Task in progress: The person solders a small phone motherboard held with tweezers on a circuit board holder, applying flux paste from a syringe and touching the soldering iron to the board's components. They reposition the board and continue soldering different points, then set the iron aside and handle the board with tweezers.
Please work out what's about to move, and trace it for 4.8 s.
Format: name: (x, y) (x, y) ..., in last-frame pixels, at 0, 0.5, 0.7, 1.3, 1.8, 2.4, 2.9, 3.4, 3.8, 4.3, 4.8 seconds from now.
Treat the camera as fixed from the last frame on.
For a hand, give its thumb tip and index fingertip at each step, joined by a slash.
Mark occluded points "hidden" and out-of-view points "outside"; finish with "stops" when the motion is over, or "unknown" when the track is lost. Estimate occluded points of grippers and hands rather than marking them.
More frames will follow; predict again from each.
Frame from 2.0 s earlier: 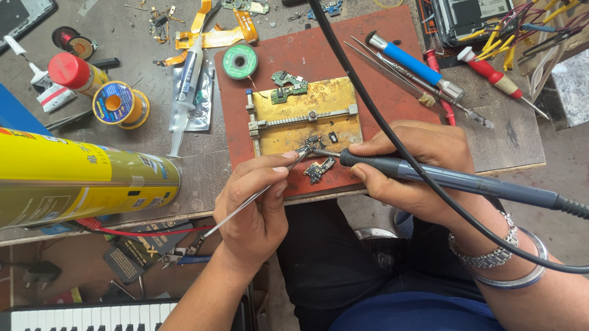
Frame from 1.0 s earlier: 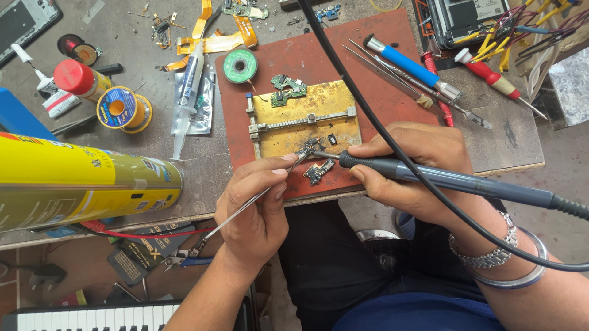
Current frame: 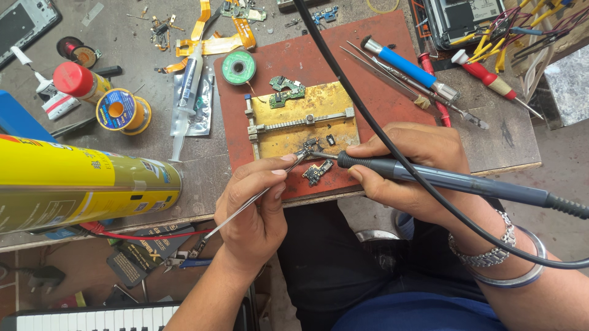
grey-blue soldering iron: (440, 178) (439, 180) (439, 180) (437, 180) (438, 180) (438, 179) (438, 180) (439, 180) (439, 180) (438, 179) (454, 152)
long steel tweezers: (256, 198) (256, 198) (256, 198) (256, 198) (256, 197) (256, 197) (256, 197) (255, 197) (255, 197) (260, 209) (265, 222)
right hand: (357, 171)/(355, 149) (356, 171)/(354, 149) (356, 172)/(354, 150) (357, 171)/(354, 149) (356, 172)/(353, 149) (356, 171)/(354, 149) (355, 172)/(353, 150) (356, 172)/(354, 150) (355, 171)/(353, 149) (355, 171)/(353, 149) (384, 137)/(401, 123)

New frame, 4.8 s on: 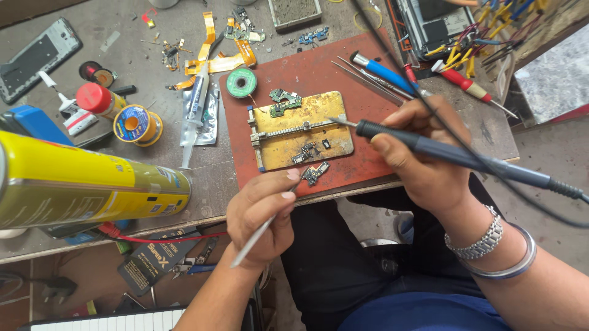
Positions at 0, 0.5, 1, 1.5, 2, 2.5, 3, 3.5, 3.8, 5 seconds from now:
grey-blue soldering iron: (442, 152) (404, 91) outside outside outside outside hidden hidden hidden hidden
long steel tweezers: (269, 222) (273, 228) (282, 223) (279, 224) (276, 222) (269, 227) (273, 242) (422, 149) (406, 173) (404, 175)
left hand: (292, 197)/(283, 194) (300, 197)/(290, 196) (306, 198)/(295, 195) (303, 195)/(293, 194) (300, 196)/(289, 193) (297, 197)/(286, 194) (305, 231)/(288, 210) (298, 178)/(273, 172) (302, 175)/(276, 160) (305, 175)/(279, 167)
right hand: (377, 140)/(392, 127) (353, 90)/(353, 58) outside outside outside outside (302, 212)/(289, 186) (370, 153)/(367, 141) (363, 180)/(356, 160) (357, 182)/(346, 161)

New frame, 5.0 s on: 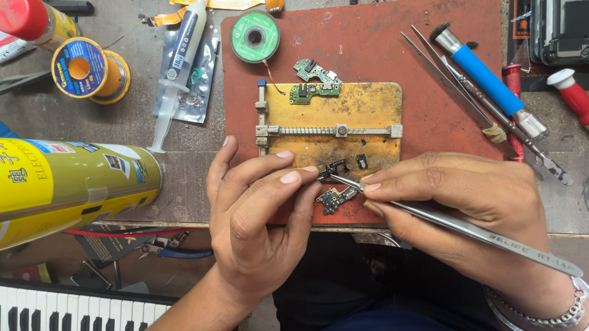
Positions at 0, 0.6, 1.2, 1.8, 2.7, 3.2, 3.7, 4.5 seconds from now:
long steel tweezers: (451, 223) (444, 203) (413, 169) (401, 154) (440, 197) (445, 217) (452, 217) (454, 212)
small black phone circuit board: (331, 169) (326, 164) (321, 159) (313, 148) (331, 167) (332, 175) (345, 176) (339, 170)
left hand: (316, 182)/(286, 182) (319, 184)/(285, 181) (301, 167)/(280, 152) (299, 155)/(293, 136) (317, 172)/(314, 158) (321, 179)/(318, 171) (319, 174)/(312, 169) (325, 177)/(315, 158)
right hand: (382, 209)/(374, 181) (394, 197)/(390, 174) (362, 168)/(361, 150) (354, 156)/(356, 141) (382, 186)/(384, 168) (380, 195)/(390, 175) (386, 194)/(397, 173) (384, 188)/(391, 173)

